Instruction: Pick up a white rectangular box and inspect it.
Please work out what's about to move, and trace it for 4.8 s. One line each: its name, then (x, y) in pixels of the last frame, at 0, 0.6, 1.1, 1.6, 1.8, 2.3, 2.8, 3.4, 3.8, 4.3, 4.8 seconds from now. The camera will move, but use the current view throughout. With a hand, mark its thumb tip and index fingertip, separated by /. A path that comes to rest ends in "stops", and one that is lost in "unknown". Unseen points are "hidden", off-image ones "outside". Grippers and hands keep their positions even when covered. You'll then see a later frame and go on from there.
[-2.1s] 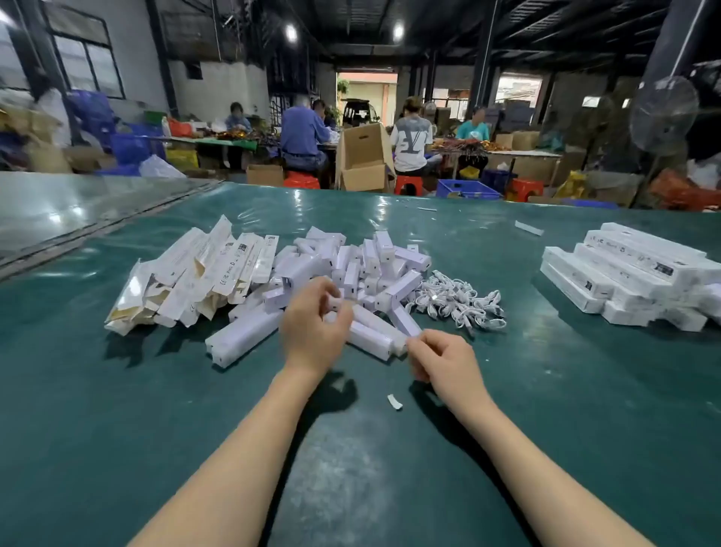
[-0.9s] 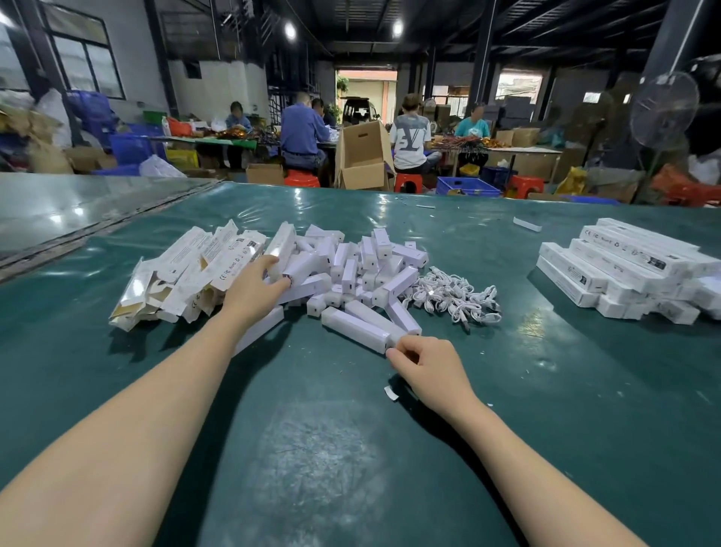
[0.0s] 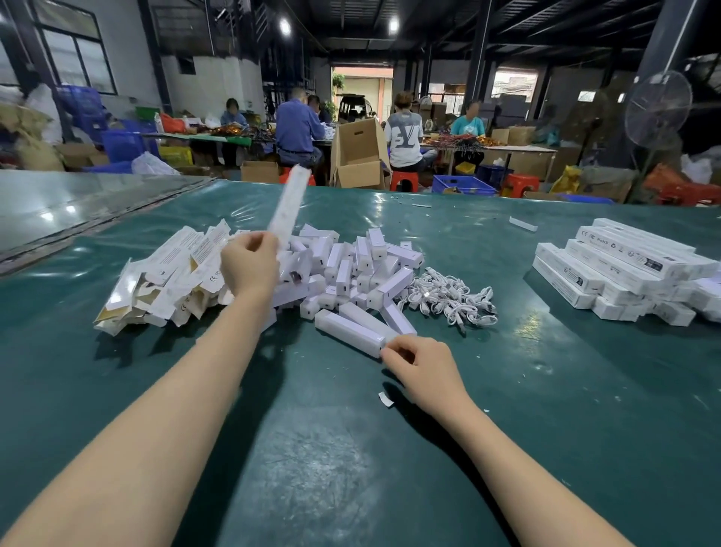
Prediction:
white printed lamp box: (287, 210) (464, 344) (431, 334) (454, 332) (451, 332) (445, 329) (454, 329) (452, 333) (450, 334) (475, 329) (449, 291)
left hand: (268, 241)/(277, 240) (399, 359)/(395, 344) (379, 338)/(377, 318) (389, 338)/(382, 333) (391, 343)/(380, 332) (357, 322)/(350, 303) (381, 320)/(385, 308) (390, 332)/(374, 320) (379, 325)/(378, 325) (434, 377)/(416, 300) (370, 335)/(368, 345)
right hand: (382, 350)/(379, 366) (452, 315)/(455, 322) (440, 310)/(425, 310) (453, 307)/(448, 311) (448, 309)/(446, 315) (422, 328)/(415, 311) (434, 318)/(430, 319) (436, 314)/(427, 320) (440, 315)/(427, 320) (467, 308)/(444, 306) (417, 316)/(430, 313)

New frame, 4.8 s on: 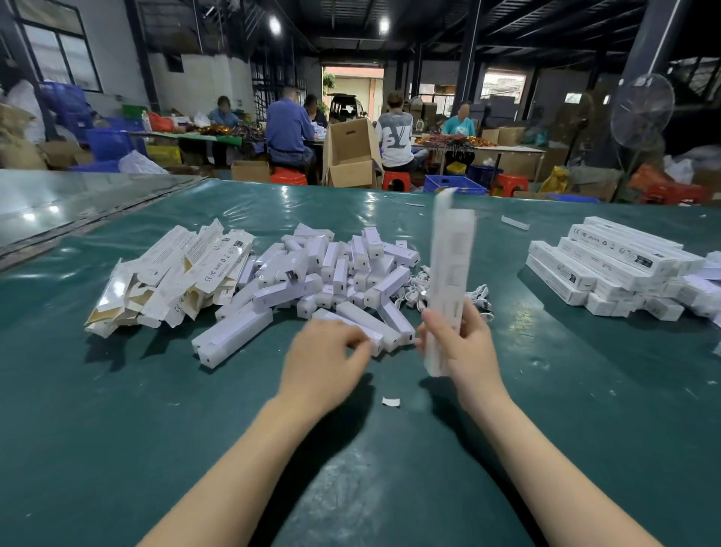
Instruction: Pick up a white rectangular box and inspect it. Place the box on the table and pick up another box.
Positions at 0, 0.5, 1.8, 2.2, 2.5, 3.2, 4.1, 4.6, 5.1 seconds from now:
white printed lamp box: (448, 288) (414, 343) (421, 336) (403, 333) (386, 338) (319, 304) (279, 384) (274, 386) (277, 377)
white bar-shaped sensor lamp: (237, 338) (278, 327) (327, 327) (326, 314) (330, 311) hidden hidden hidden hidden
coiled white cable: hidden hidden hidden hidden hidden hidden (441, 360) (446, 364) (395, 334)
left hand: (368, 333)/(366, 343) (263, 340)/(274, 317) (326, 324)/(308, 317) (344, 308)/(311, 298) (364, 311)/(360, 315) (341, 283)/(320, 318) (370, 370)/(386, 357) (342, 370)/(380, 372) (337, 366)/(385, 363)
right hand: (415, 314)/(429, 311) (424, 351)/(425, 318) (424, 346)/(422, 326) (417, 358)/(417, 333) (394, 365)/(403, 342) (421, 339)/(444, 324) (450, 356)/(425, 357) (434, 369)/(429, 354) (395, 342)/(406, 328)

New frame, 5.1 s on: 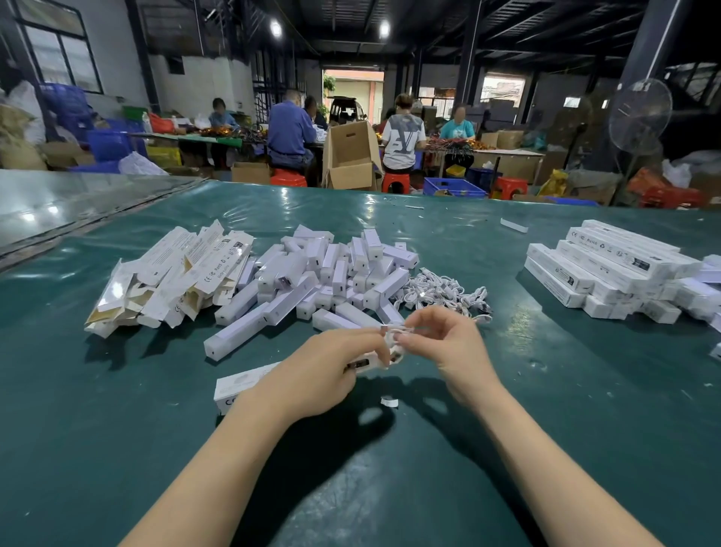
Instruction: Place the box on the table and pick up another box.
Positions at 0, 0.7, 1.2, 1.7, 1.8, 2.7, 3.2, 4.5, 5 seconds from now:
white printed lamp box: (276, 378) (279, 371) (274, 361) (276, 376) (273, 376) (285, 378) (281, 376) (292, 372) (276, 366)
coiled white cable: (393, 335) (393, 324) (382, 346) (387, 348) (385, 347) hidden hidden hidden hidden
left hand: (336, 367)/(384, 363) (363, 357)/(386, 348) (363, 358)/(366, 312) (370, 368)/(367, 332) (370, 360)/(365, 327) (380, 368)/(395, 335) (376, 357)/(381, 313) (384, 361)/(388, 300) (368, 339)/(359, 281)
right hand: (393, 343)/(405, 329) (389, 327)/(394, 316) (376, 355)/(383, 346) (380, 350)/(390, 344) (377, 354)/(387, 348) (382, 370)/(383, 359) (383, 369)/(380, 337) (383, 336)/(392, 334) (372, 332)/(356, 310)

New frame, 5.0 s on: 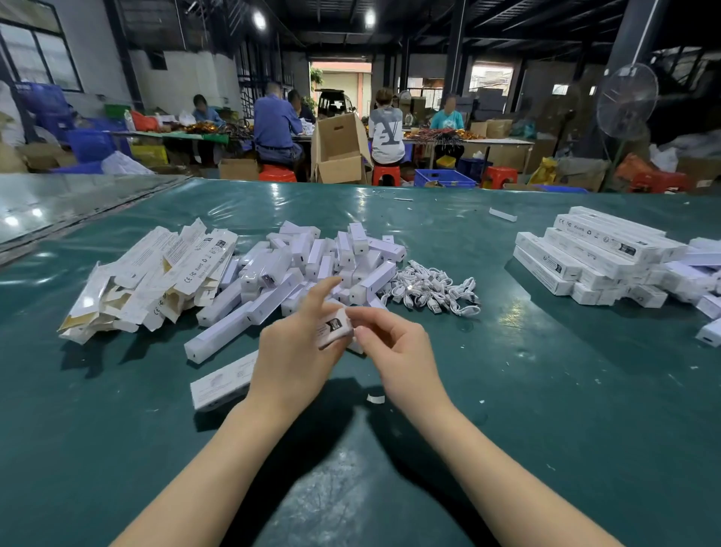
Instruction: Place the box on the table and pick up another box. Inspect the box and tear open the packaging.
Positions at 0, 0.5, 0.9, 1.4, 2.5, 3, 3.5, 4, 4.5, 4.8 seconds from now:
white printed lamp box: (257, 368) (266, 370) (367, 317) (327, 298) (514, 287) stops
white printed lamp box: (205, 263) (205, 263) (205, 263) (205, 263) (205, 263) (203, 257) (244, 224) (419, 320) (425, 318) (431, 316)
left hand: (353, 336)/(340, 276) (358, 338)/(351, 278) (313, 326)/(314, 295) (272, 299)/(264, 277) (310, 319)/(317, 303) (196, 302)/(199, 283) (204, 271)/(221, 263) (343, 316)/(347, 319) (341, 314)/(342, 315) (342, 309)/(335, 295)
right hand: (356, 328)/(338, 307) (362, 333)/(352, 325) (428, 313)/(423, 300) (388, 320)/(393, 289) (444, 329)/(436, 312) (430, 333)/(415, 328) (414, 315)/(407, 312) (411, 311)/(397, 308) (420, 331)/(399, 300) (412, 331)/(399, 311)

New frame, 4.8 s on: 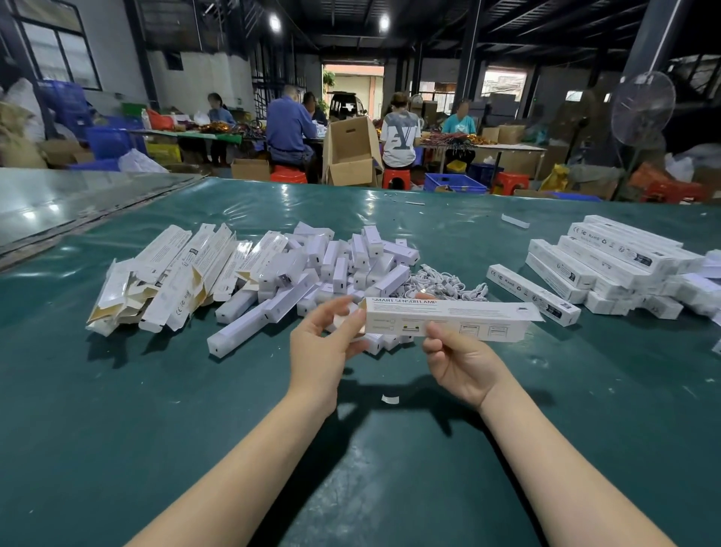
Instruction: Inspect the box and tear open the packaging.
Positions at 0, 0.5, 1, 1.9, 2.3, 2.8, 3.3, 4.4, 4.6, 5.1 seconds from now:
white printed lamp box: (451, 319) (466, 320) (449, 313) (445, 315) (437, 317) (447, 313) (486, 301) (359, 342) (361, 349) (356, 324)
white bar-shaped sensor lamp: (395, 318) (395, 318) (395, 318) (395, 318) (395, 318) (395, 318) (395, 318) (420, 347) (420, 361) (438, 300)
left hand: (360, 310)/(354, 296) (369, 314)/(367, 309) (360, 315)/(361, 317) (342, 299)/(345, 305) (330, 297)/(338, 304) (349, 294)/(367, 274) (402, 358)/(393, 315) (359, 348)/(364, 320) (384, 357)/(360, 336) (375, 328)/(341, 338)
right hand: (431, 334)/(417, 314) (448, 348)/(422, 306) (455, 304)/(412, 303) (445, 315)/(413, 296) (429, 316)/(400, 291) (440, 312)/(411, 286) (461, 285)/(462, 296) (416, 348)/(406, 312) (407, 364)/(401, 323) (423, 295)/(457, 276)

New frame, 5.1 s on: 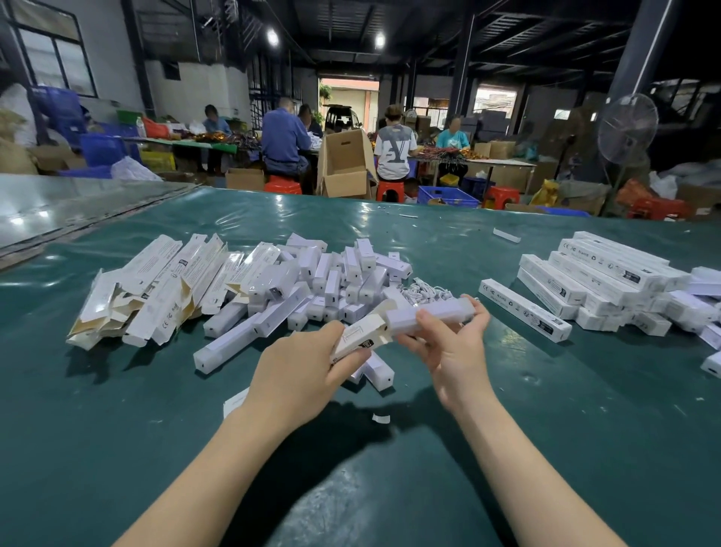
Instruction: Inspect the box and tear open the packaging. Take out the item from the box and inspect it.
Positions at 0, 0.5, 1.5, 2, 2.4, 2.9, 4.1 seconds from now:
white printed lamp box: (347, 342) (349, 350) (354, 330) (356, 356) (353, 353) (345, 348) (349, 338)
left hand: (366, 345)/(331, 356) (370, 353)/(339, 350) (364, 325)/(352, 308) (362, 365)/(381, 315) (362, 360)/(362, 329) (360, 350)/(356, 315) (373, 344)/(361, 321)
right hand: (415, 311)/(450, 292) (409, 315)/(445, 274) (375, 327)/(366, 326) (373, 332)/(377, 317) (371, 332)/(358, 330) (357, 342)/(347, 322) (369, 327)/(361, 325)

